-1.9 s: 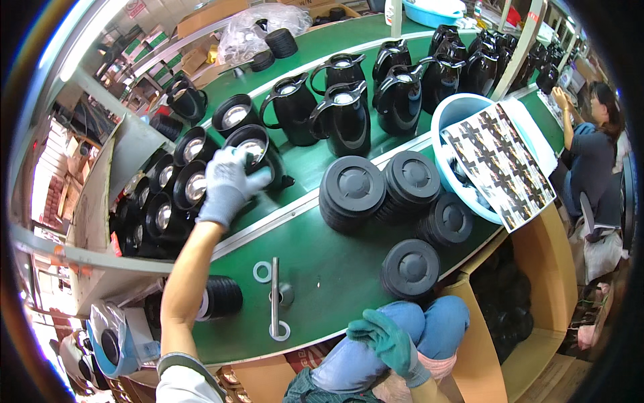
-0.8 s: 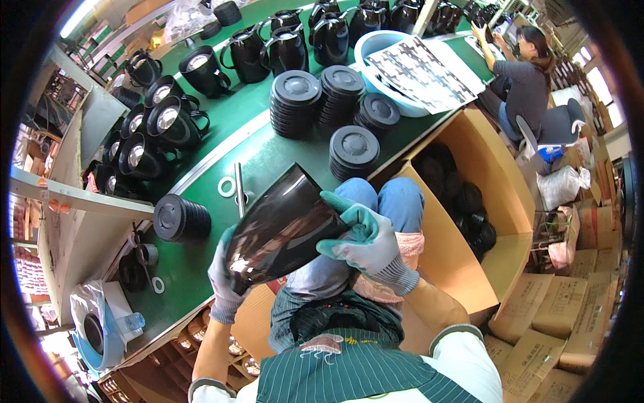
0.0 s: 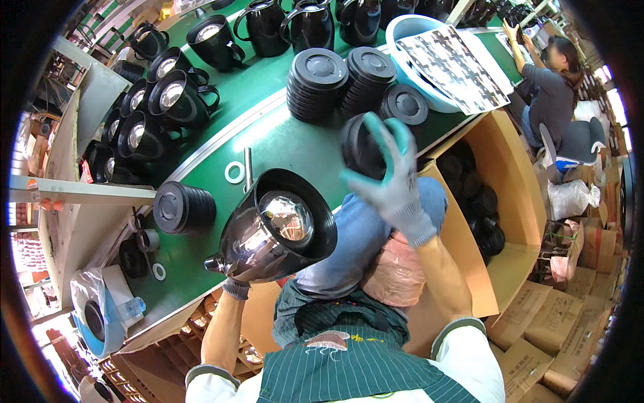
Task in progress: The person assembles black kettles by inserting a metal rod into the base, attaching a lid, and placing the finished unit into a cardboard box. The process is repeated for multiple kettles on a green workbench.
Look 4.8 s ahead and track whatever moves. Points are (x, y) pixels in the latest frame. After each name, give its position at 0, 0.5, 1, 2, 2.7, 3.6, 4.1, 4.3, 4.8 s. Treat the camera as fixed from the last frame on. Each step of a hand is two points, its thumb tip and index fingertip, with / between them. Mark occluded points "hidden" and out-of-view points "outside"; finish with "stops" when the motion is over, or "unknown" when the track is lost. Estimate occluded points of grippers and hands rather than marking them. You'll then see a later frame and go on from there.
black kettle: (274, 230) (287, 254) (303, 255) (269, 285) (309, 247) (311, 260) (390, 257) (415, 255) (365, 286)
round black base lid: (366, 146) (346, 261) (383, 266) (338, 328) (392, 244) (400, 293) (479, 253) (467, 226) (391, 283)
left hand: (261, 238)/(270, 224) (284, 254)/(299, 243) (285, 257)/(299, 243) (311, 284)/(325, 276) (256, 231)/(257, 206) (275, 245)/(286, 232) (357, 255)/(341, 214) (371, 268)/(373, 229) (266, 195)/(241, 184)
right hand: (346, 182)/(373, 122) (343, 323)/(334, 251) (361, 329)/(376, 239) (347, 370)/(321, 338) (397, 259)/(392, 188) (380, 340)/(399, 247) (457, 274)/(451, 214) (469, 237)/(449, 206) (385, 298)/(396, 249)

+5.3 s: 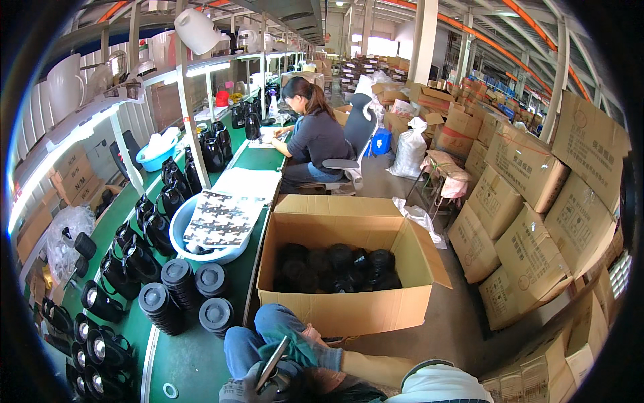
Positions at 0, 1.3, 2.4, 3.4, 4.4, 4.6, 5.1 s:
black kettle: (280, 395) (280, 395) (155, 348) (129, 288) stops
black kettle: (103, 302) (103, 302) (103, 302) (95, 292) (208, 397) outside outside
round black base lid: (277, 381) (264, 383) (172, 313) hidden hidden hidden hidden
round black base lid: (215, 313) (215, 313) (215, 313) (215, 313) (215, 313) (215, 313) (202, 319)
metal T-handle wrench: (270, 369) (265, 365) (179, 383) stops
left hand: (275, 385)/(262, 365) (262, 321)/(268, 326) (161, 384)/(132, 371) (95, 304)/(91, 293) outside outside outside/(221, 399)
right hand: (302, 321)/(273, 330) outside (188, 323)/(176, 321) (209, 367)/(204, 373) outside/(219, 383) outside/(211, 395) (205, 342)/(195, 298)

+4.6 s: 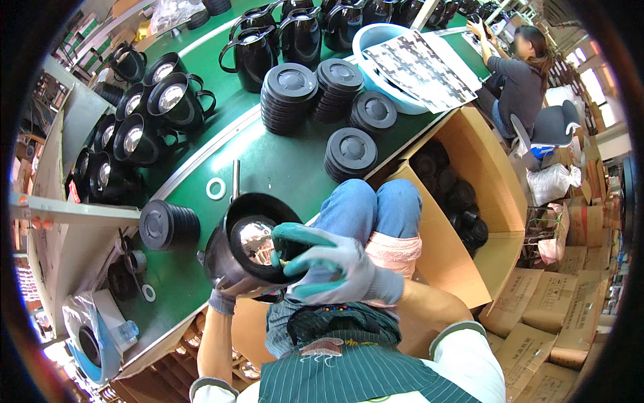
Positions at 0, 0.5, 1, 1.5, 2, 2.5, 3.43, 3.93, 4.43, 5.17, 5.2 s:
black kettle: (252, 247) (255, 239) (271, 262) (304, 264) (308, 269) (304, 267) (315, 263) (353, 266) (371, 290) (379, 302) (379, 302)
round black base lid: (353, 149) (341, 148) (325, 252) (350, 231) (362, 239) (366, 235) (378, 238) (407, 241) (372, 254) (381, 282) (382, 282)
metal T-handle wrench: (236, 183) (236, 183) (236, 183) (236, 183) (236, 183) (236, 183) (236, 183) (236, 183) (234, 197) (385, 258) (384, 258)
left hand: (260, 266)/(262, 243) (262, 258)/(265, 235) (249, 270)/(258, 248) (241, 263)/(248, 246) (247, 264)/(253, 242) (247, 259)/(249, 235) (245, 247)/(243, 224) (305, 269)/(288, 232) (245, 203)/(222, 185) (376, 286)/(373, 244) (376, 286)/(371, 246)
right hand: (303, 291)/(296, 265) (323, 176)/(355, 122) (328, 310)/(315, 226) (348, 256)/(340, 215) (345, 255)/(347, 199) (350, 216)/(335, 204) (375, 229)/(355, 199) (409, 251)/(389, 223) (383, 284)/(380, 225) (408, 211)/(383, 195) (401, 209)/(377, 197)

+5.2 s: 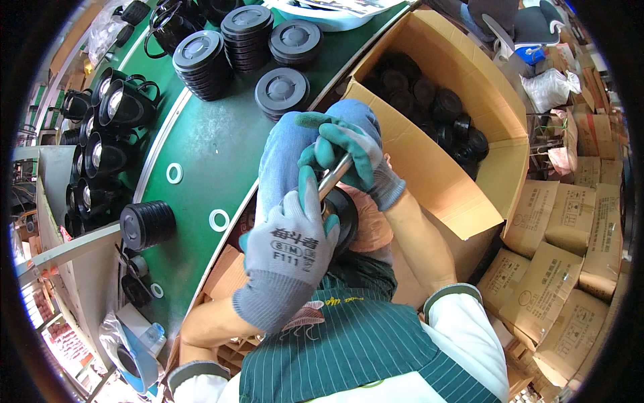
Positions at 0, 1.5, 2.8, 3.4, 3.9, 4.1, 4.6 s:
black kettle: (334, 242) (311, 253) (150, 41) stops
black kettle: (126, 105) (126, 105) (126, 105) (132, 94) (193, 146) (203, 166) (221, 207)
round black base lid: (332, 217) (311, 219) hidden hidden hidden hidden hidden
metal T-handle wrench: (324, 187) (197, 156) stops
left hand: (328, 223)/(306, 177) (208, 167)/(199, 163) (145, 41)/(136, 35) (135, 119)/(128, 104) (202, 218)/(198, 190) (173, 209)/(162, 195) (228, 216)/(218, 194)
right hand: (333, 125)/(303, 120) (317, 272)/(318, 200) (287, 156)/(269, 161) (255, 163)/(243, 143) (232, 196)/(224, 167) (262, 208)/(267, 171) (243, 154)/(246, 110)

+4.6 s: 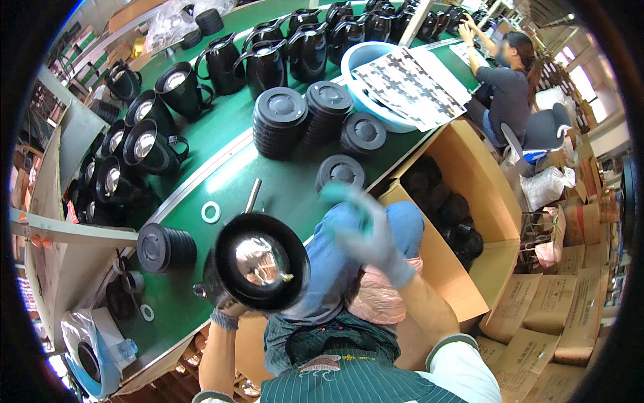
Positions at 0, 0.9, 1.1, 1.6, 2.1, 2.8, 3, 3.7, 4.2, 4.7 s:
black kettle: (256, 264) (265, 271) (277, 270) (314, 272) (300, 270) (272, 274) (273, 275) (282, 285) (296, 269) (275, 281)
round black base lid: (340, 175) (330, 265) (353, 272) (368, 243) (377, 238) (332, 253) (336, 252) (354, 282) (354, 239) (347, 280)
left hand: (261, 274)/(255, 251) (248, 264)/(251, 247) (251, 257)/(256, 242) (278, 274)/(286, 251) (252, 264)/(258, 244) (227, 267)/(228, 251) (223, 263)/(225, 247) (252, 274)/(273, 254) (238, 264)/(233, 247) (228, 268)/(248, 250)
right hand: (324, 236)/(328, 195) (330, 315)/(320, 215) (342, 320)/(342, 222) (360, 226)/(339, 207) (360, 239)/(348, 208) (344, 274)/(319, 198) (347, 288)/(329, 205) (341, 331)/(337, 249) (349, 231)/(328, 204) (335, 331)/(329, 251)

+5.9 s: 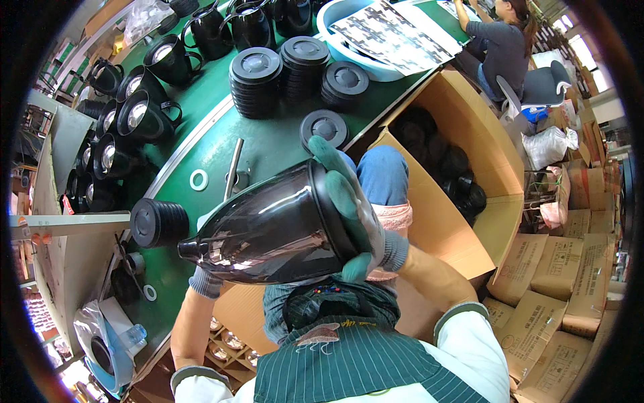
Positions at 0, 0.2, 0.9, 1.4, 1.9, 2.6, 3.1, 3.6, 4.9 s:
black kettle: (267, 228) (279, 232) (338, 262) (339, 276) stops
round black base lid: (334, 212) (352, 200) (350, 239) (357, 245) (355, 258) (345, 257) (337, 246) (348, 263) (348, 263)
metal T-handle wrench: (233, 174) (233, 174) (233, 171) (356, 215) (365, 235) (351, 241) (353, 231) (341, 252) (349, 226)
left hand: (218, 219)/(222, 201) (225, 226)/(224, 199) (243, 176)/(224, 161) (348, 243)/(345, 192) (359, 239)/(355, 213) (358, 199)/(376, 185) (407, 195)/(413, 187) (355, 243)/(322, 223) (336, 258)/(340, 207)
right hand: (337, 257)/(329, 163) (346, 199)/(328, 167) (332, 253)/(351, 205) (397, 186)/(373, 172) (387, 211)/(368, 200) (388, 310)/(387, 294) (323, 331)/(324, 302) (442, 210)/(389, 178) (380, 237)/(379, 211)

